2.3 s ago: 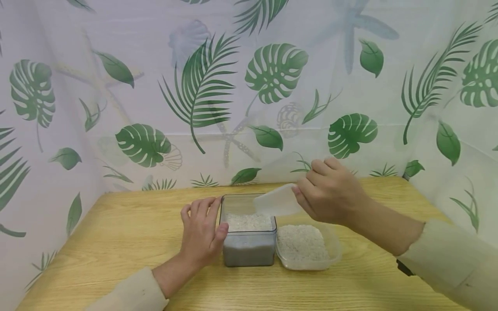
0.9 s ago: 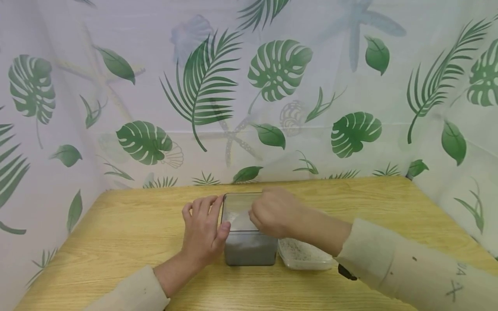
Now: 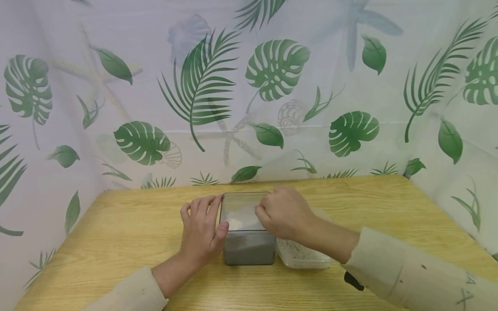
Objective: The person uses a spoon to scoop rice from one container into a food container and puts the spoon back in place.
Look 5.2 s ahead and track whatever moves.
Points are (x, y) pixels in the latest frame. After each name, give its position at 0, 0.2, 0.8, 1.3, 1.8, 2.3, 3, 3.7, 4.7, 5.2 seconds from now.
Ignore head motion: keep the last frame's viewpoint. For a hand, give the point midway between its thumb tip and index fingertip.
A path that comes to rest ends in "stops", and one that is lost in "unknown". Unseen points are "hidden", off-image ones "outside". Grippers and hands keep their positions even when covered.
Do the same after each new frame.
translucent plastic rice scoop: (247, 219) (248, 218) (251, 214) (256, 204) (274, 200) (301, 200) (321, 229) (315, 231) (316, 205) (270, 189)
right hand: (274, 207) (275, 207) (281, 205) (291, 198) (309, 195) (331, 200) (331, 225) (327, 223) (324, 197) (286, 186)

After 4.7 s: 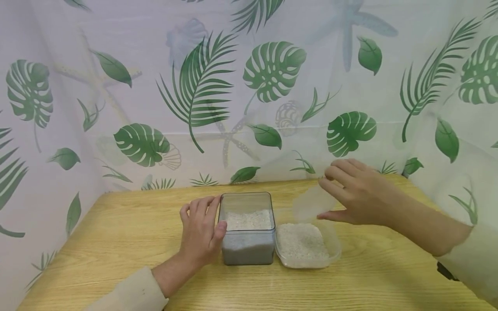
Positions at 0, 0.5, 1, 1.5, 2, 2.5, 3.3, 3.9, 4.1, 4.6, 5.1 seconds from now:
translucent plastic rice scoop: (314, 204) (268, 189) (253, 205) (246, 214) (245, 214) (246, 215) (247, 214) (249, 209) (253, 203) (272, 192) (309, 189)
right hand: (321, 196) (283, 186) (266, 197) (266, 209) (261, 212) (260, 215) (260, 211) (267, 204) (271, 200) (289, 192) (323, 191)

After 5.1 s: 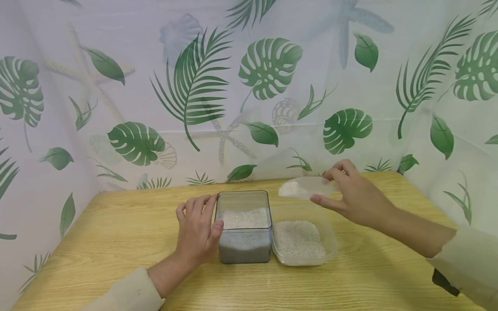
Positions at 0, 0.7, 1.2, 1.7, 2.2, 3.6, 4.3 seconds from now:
translucent plastic rice scoop: (306, 187) (343, 208) (345, 217) (328, 208) (274, 180) (241, 216) (240, 215)
right hand: (319, 189) (352, 208) (353, 211) (336, 199) (292, 175) (260, 212) (259, 212)

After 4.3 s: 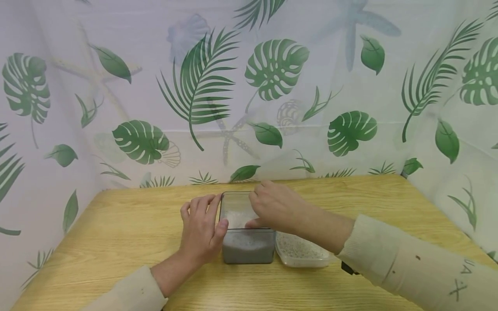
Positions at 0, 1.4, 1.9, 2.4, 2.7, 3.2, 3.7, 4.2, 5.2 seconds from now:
translucent plastic rice scoop: (244, 215) (246, 208) (249, 207) (251, 204) (253, 201) (266, 195) (298, 194) (320, 204) (322, 223)
right hand: (262, 213) (263, 200) (268, 198) (269, 196) (272, 193) (285, 189) (314, 188) (336, 201) (335, 217)

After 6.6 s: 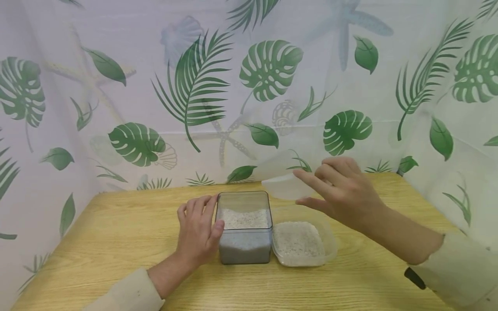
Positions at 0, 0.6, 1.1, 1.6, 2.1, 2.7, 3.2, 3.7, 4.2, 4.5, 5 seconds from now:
translucent plastic rice scoop: (287, 186) (243, 202) (240, 214) (242, 215) (243, 215) (243, 216) (244, 217) (243, 215) stops
right hand: (299, 185) (260, 198) (249, 202) (249, 211) (249, 213) (249, 215) (250, 216) (248, 211) (252, 208) (253, 208) (258, 206)

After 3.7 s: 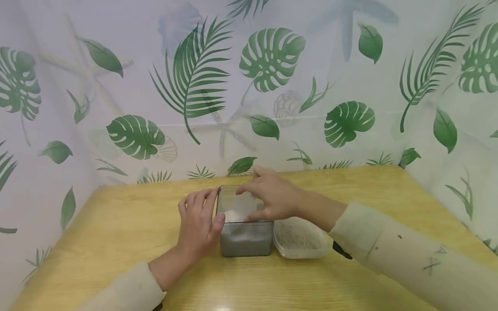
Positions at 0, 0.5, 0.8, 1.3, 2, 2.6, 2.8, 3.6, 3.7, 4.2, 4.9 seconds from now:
translucent plastic rice scoop: (244, 207) (245, 206) (246, 205) (247, 206) (258, 197) (291, 178) (304, 177) (340, 203) (343, 205) (343, 209) (343, 212)
right hand: (249, 204) (253, 200) (253, 201) (258, 199) (271, 191) (303, 177) (314, 175) (346, 198) (348, 200) (350, 204) (349, 207)

